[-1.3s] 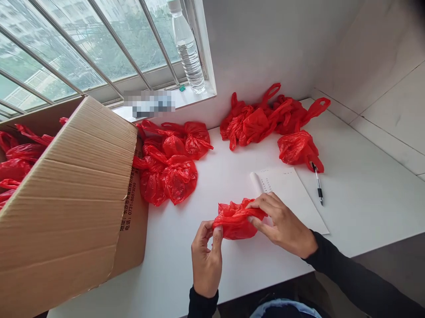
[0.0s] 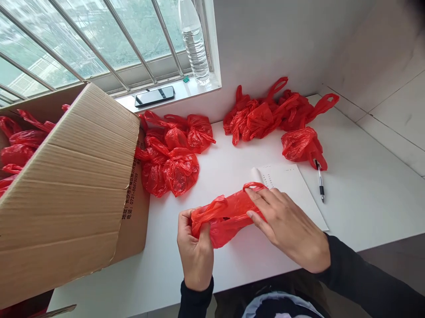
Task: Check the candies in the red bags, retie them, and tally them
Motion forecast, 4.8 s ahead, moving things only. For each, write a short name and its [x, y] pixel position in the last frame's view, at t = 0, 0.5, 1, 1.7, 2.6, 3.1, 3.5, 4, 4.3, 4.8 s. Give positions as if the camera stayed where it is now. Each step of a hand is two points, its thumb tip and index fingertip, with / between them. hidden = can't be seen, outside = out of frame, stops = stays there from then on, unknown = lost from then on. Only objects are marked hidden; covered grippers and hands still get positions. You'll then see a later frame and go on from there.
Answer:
red plastic candy bag: [228, 217] [233, 216] [233, 214] [233, 215] [237, 216] [238, 211] [233, 212] [230, 215] [227, 212] [223, 214]
left hand: [209, 215]/[203, 216] [217, 212]/[205, 215] [213, 215]/[200, 209] [211, 215]/[199, 209] [219, 212]/[208, 207] [218, 213]/[215, 208] [213, 217]/[209, 209] [210, 212]/[209, 212] [203, 209]/[206, 220] [194, 210]/[200, 220]
right hand: [252, 211]/[245, 194] [262, 222]/[244, 216] [251, 215]/[240, 193] [248, 218]/[238, 195] [252, 215]/[246, 211] unknown

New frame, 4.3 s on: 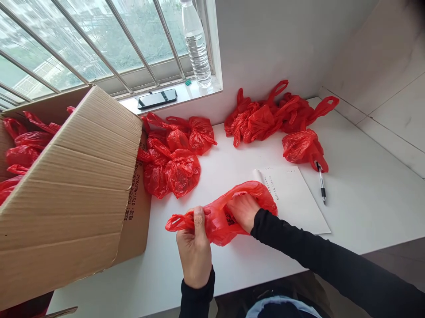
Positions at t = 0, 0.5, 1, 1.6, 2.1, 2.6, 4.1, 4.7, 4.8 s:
red plastic candy bag: [229, 213] [225, 214] [228, 215] [240, 221] [246, 227] [272, 283] [251, 261] [248, 235] [248, 239]
left hand: [205, 210]/[208, 220] [196, 211]/[203, 220] [193, 213]/[204, 223] [227, 245]/[225, 224] [202, 257]/[220, 245] [204, 262]/[227, 267] [246, 235]/[251, 262] [251, 229]/[243, 228] [248, 232]/[247, 224]
right hand: [235, 206]/[232, 210] [228, 198]/[230, 209] [237, 215]/[233, 211] [266, 207]/[257, 198] [280, 217]/[271, 216] [297, 258]/[297, 256] [263, 235]/[251, 236] [246, 234]/[231, 208] [243, 225]/[227, 211]

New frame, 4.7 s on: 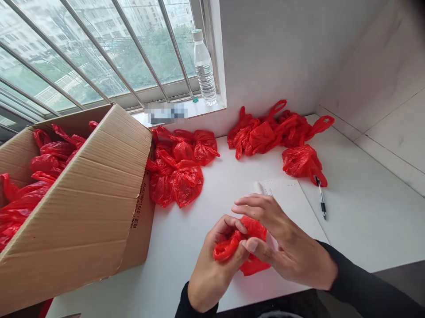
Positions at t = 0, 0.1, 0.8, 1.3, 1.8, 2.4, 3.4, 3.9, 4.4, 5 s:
red plastic candy bag: [249, 246] [249, 250] [241, 242] [229, 224] [208, 181] [210, 175] stops
red plastic candy bag: [302, 163] [302, 163] [302, 163] [302, 163] [302, 163] [294, 158] [239, 219] [235, 216] [239, 221] [238, 226]
black and clear pen: [321, 199] [321, 199] [321, 199] [321, 199] [321, 199] [321, 199] [321, 199] [321, 199] [331, 202] [329, 206]
left hand: [252, 240]/[245, 239] [250, 244]/[248, 235] [204, 226]/[209, 215] [218, 212]/[214, 209] [208, 175]/[206, 161] [205, 194]/[187, 180] [225, 226]/[226, 218] [223, 225]/[219, 217] [232, 225]/[225, 213] [213, 229]/[213, 228]
right hand: [247, 244]/[234, 220] [244, 236]/[230, 222] [268, 218]/[274, 230] [247, 255]/[243, 245] [254, 226]/[248, 224] [299, 161]/[306, 155] [277, 223]/[270, 209] [325, 212]/[322, 199] [333, 208]/[332, 197] [269, 219]/[258, 208]

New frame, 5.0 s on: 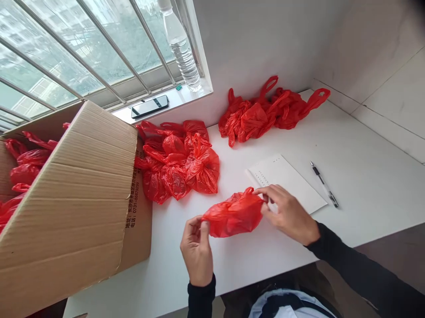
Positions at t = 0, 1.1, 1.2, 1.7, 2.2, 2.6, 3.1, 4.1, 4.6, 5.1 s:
red plastic candy bag: [234, 216] [229, 216] [228, 218] [222, 221] [219, 234] [229, 221] [229, 235] [230, 233] stops
left hand: [207, 222]/[208, 220] [202, 221]/[203, 215] [195, 223]/[198, 214] [210, 227]/[196, 223] [205, 237]/[205, 241] [205, 235]/[215, 239] [203, 239]/[203, 223] [207, 234]/[203, 223] [210, 235]/[206, 224] [204, 235]/[201, 222]
right hand: [264, 205]/[252, 196] [242, 220]/[229, 212] [244, 216]/[233, 210] [243, 227]/[244, 235] [242, 224]/[234, 230] [244, 218]/[237, 212] [239, 210]/[244, 216] [254, 214]/[252, 222] unknown

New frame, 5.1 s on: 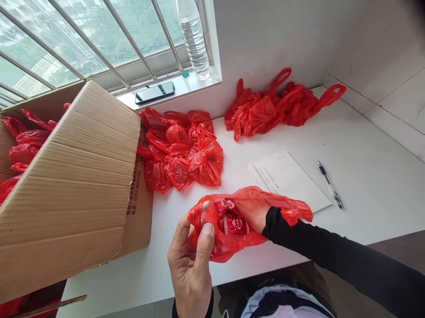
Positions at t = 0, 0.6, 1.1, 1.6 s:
right hand: [234, 207]/[235, 212] [231, 215]/[231, 218] [242, 209]/[238, 209] [233, 213]/[236, 215]

